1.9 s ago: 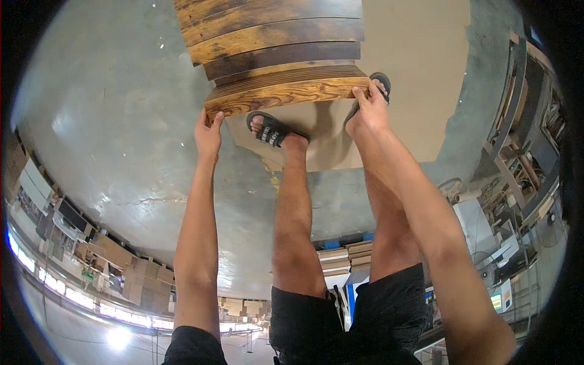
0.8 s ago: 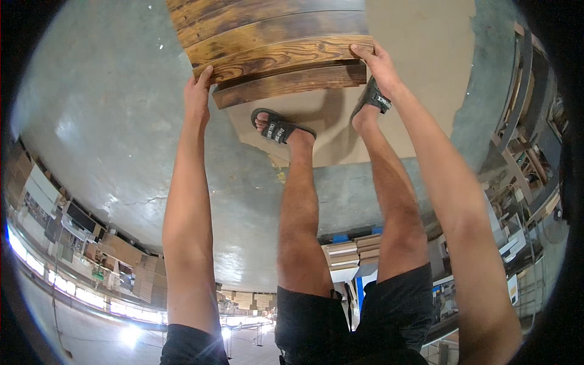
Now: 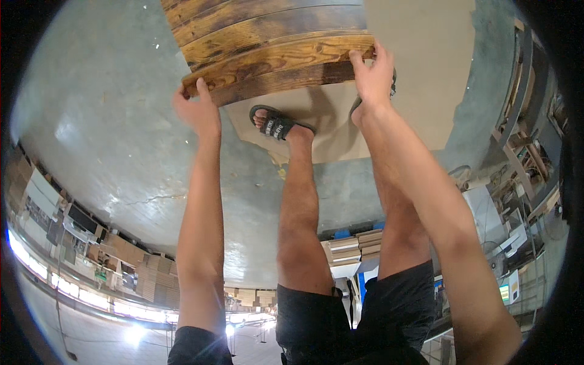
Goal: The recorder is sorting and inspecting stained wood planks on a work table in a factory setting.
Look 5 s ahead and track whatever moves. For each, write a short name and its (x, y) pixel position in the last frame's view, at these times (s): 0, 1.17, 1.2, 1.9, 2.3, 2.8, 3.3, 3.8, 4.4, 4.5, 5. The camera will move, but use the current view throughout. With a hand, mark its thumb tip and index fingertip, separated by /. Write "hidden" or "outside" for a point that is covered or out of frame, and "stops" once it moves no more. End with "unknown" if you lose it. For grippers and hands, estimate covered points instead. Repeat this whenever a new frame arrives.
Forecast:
stained plank with bold swirling grain: (278, 57) (291, 76) (289, 75) (290, 76) (297, 74) (297, 75) (290, 74) (290, 74) (292, 75) (287, 73) (299, 72)
stained plank with dark blotches: (276, 45) (286, 50) (286, 50) (286, 50) (286, 50) (286, 50) (285, 52) (285, 50) (285, 52) (281, 49) (293, 49)
left hand: (208, 79)/(191, 84) (223, 92)/(220, 85) (222, 91)/(219, 84) (208, 83)/(229, 78) (214, 87)/(207, 85) (221, 86)/(219, 82) (191, 66)/(199, 64) (190, 56)/(204, 56) (179, 52)/(214, 56) (176, 52)/(211, 56) (210, 111)/(232, 110)
right hand: (355, 53)/(374, 44) (350, 67)/(357, 55) (349, 65)/(356, 54) (356, 57)/(353, 57) (358, 65)/(371, 62) (347, 61)/(356, 52) (358, 38)/(367, 30) (347, 34)/(351, 29) (377, 17)/(359, 27) (376, 16)/(357, 26) (405, 82)/(392, 84)

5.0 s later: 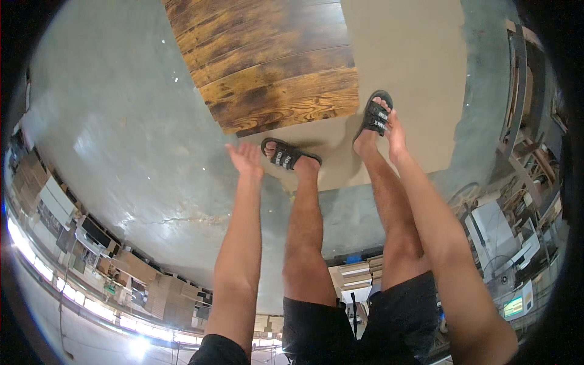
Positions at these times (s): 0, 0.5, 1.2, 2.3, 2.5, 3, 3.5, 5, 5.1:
left hand: (219, 143)/(239, 141) (243, 120)/(259, 125) (306, 191)/(305, 183) (552, 146)/(536, 126) (537, 116)/(521, 108) unknown
right hand: (394, 107)/(385, 110) (433, 150)/(422, 150) (435, 250)/(431, 241) (481, 219)/(482, 214) (500, 205)/(500, 200) (537, 151)/(534, 148) unknown

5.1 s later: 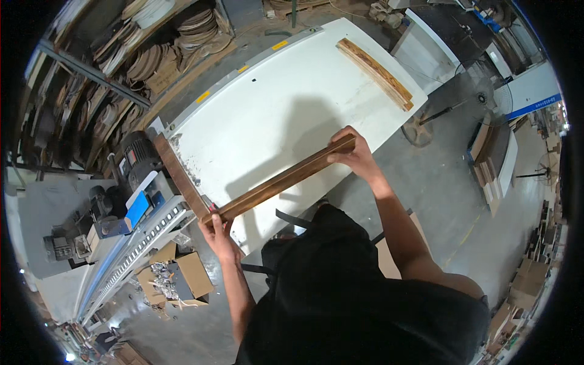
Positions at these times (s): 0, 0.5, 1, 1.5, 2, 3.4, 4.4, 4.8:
narrow brown wood planks: (280, 182) (300, 172) (301, 179) (301, 180) (299, 183) (305, 178) stops
left hand: (214, 217)/(209, 211) (235, 221)/(234, 216) (252, 211)/(247, 211) (254, 215)/(251, 214) (251, 217)/(252, 213) (231, 240)/(227, 240) (243, 241)/(241, 242) (243, 216)/(241, 219)
right hand: (328, 155)/(336, 145) (333, 143)/(334, 134) (330, 162)/(332, 154) (327, 162)/(329, 154) (327, 164)/(329, 155) (345, 165)/(353, 136) (342, 170)/(346, 138) (342, 169)/(347, 137)

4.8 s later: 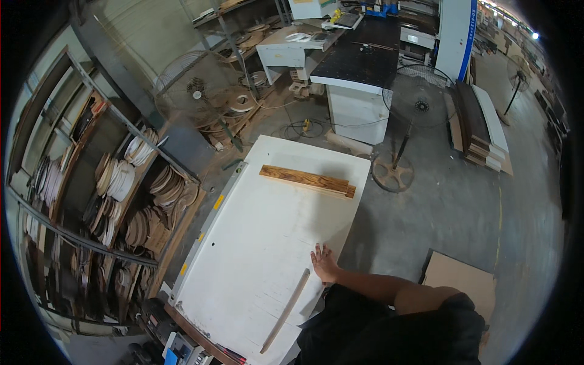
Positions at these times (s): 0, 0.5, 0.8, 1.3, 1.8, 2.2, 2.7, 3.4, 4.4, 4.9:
left hand: (256, 350)/(256, 352) (255, 338)/(256, 340) outside stops
right hand: (325, 280)/(314, 252) (323, 280)/(314, 252) (329, 278)/(318, 247) (334, 270)/(319, 237) stops

